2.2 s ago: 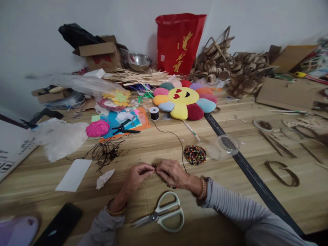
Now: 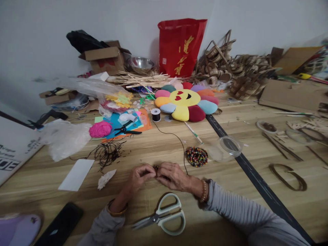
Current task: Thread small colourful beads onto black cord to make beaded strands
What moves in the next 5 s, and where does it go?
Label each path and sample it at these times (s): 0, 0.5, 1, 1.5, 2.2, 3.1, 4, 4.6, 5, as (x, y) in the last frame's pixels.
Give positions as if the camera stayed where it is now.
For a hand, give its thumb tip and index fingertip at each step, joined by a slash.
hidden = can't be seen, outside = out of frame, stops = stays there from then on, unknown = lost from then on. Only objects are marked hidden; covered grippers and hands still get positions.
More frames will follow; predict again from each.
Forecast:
short multicoloured beaded strand: (156, 169) (157, 169) (158, 172) (161, 174) (162, 174) (159, 173) (158, 172) stops
right hand: (158, 178)/(159, 180) (159, 178)/(158, 177) (159, 172)/(159, 173) (160, 168)/(161, 170) (161, 164)/(163, 166) (160, 173)/(161, 175) stops

